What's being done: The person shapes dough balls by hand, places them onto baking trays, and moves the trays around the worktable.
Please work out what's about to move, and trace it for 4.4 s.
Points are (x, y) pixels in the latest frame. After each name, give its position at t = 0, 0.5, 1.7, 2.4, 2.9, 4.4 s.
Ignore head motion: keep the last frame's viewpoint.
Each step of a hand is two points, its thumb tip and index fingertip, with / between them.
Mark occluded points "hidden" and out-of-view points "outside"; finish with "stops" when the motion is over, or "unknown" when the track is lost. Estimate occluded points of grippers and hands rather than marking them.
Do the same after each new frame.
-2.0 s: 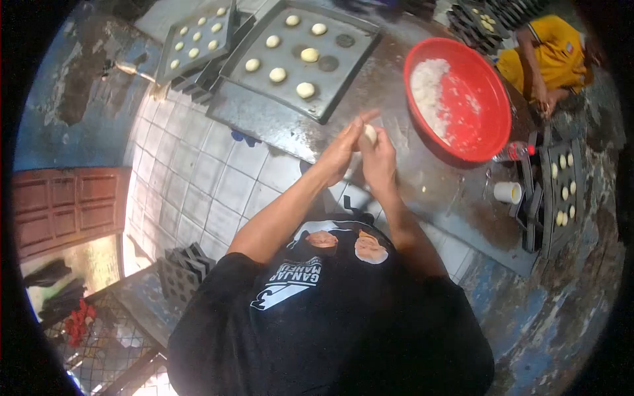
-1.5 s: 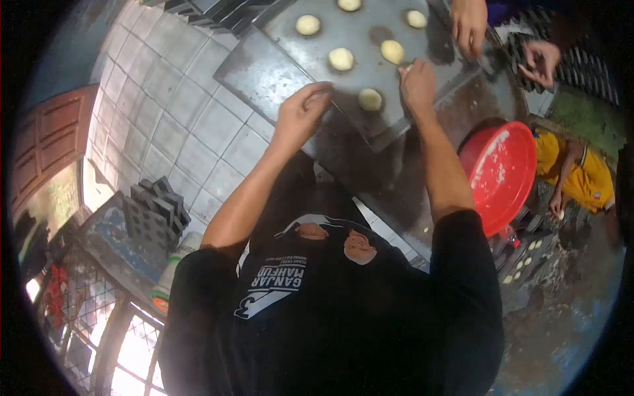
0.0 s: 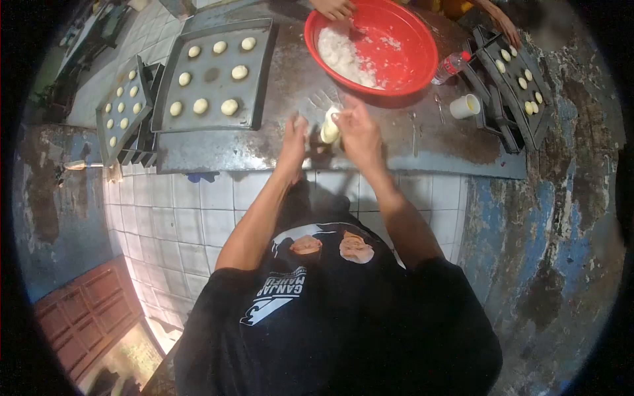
small dough ball: (240, 72) (240, 72) (240, 72) (240, 72) (240, 72) (229, 102)
small dough ball: (330, 126) (308, 98) (346, 102) (290, 149) (219, 115) (202, 97)
metal baking tray with rows of dough balls: (212, 76) (212, 76) (212, 76) (212, 76) (212, 76) (200, 103)
left hand: (310, 124)/(307, 119) (321, 91)/(306, 68) (363, 113)/(353, 87) (306, 149)/(299, 130) (185, 99)/(199, 92) (191, 149)/(194, 150)
right hand: (336, 116)/(337, 108) (376, 65)/(376, 62) (361, 106)/(356, 83) (304, 156)/(292, 142) (195, 99)/(189, 106) (252, 137)/(253, 125)

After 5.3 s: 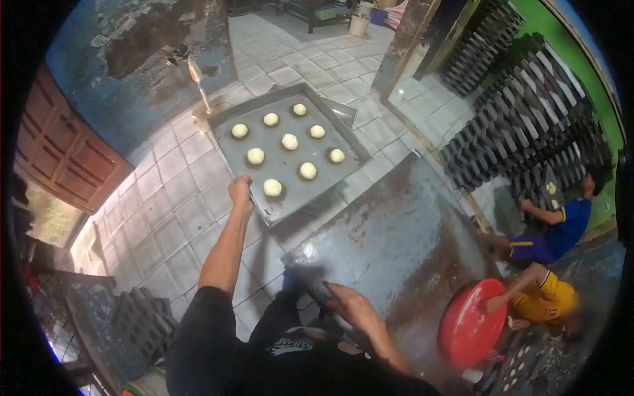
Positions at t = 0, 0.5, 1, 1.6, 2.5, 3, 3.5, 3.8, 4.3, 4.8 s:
small dough ball: (308, 170) (310, 146) stops
small dough ball: (289, 142) (295, 124) stops
metal baking tray with rows of dough balls: (288, 148) (292, 131) stops
criss-crossed stack of metal baking trays: (540, 193) (540, 193) (540, 193) (540, 193) (540, 193) (540, 193) (540, 193) (403, 254) (402, 253) (402, 245)
left hand: (248, 177)/(248, 176) (254, 163)/(233, 152) (238, 307)/(235, 309) (269, 353)/(269, 344) (215, 335)/(214, 332) (227, 328)/(227, 324) (286, 273)/(278, 256) (318, 239)/(313, 227) (321, 245)/(315, 245) (314, 241)/(307, 239)
right hand: (330, 304)/(330, 286) (330, 292)/(340, 278) (311, 358)/(314, 358) (279, 385)/(281, 385) (289, 367)/(290, 366) (303, 382)/(297, 384) (394, 364)/(385, 354) (421, 334)/(412, 327) (426, 318)/(420, 315) (471, 315)/(467, 315)

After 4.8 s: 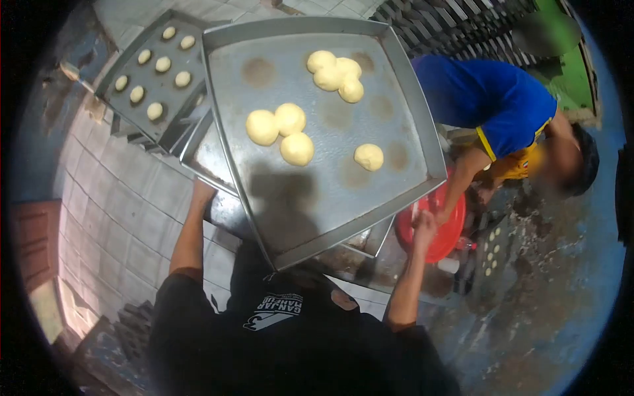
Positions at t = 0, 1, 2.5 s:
criss-crossed stack of metal baking trays: (312, 148) (306, 137) (306, 137)
pale yellow dough ball: (369, 156) (425, 330) (452, 253)
left hand: (219, 177)/(213, 178) (417, 312)/(416, 312) (398, 256)/(401, 240)
right hand: (424, 211)/(419, 212) (415, 330)/(423, 322) (428, 224)/(426, 222)

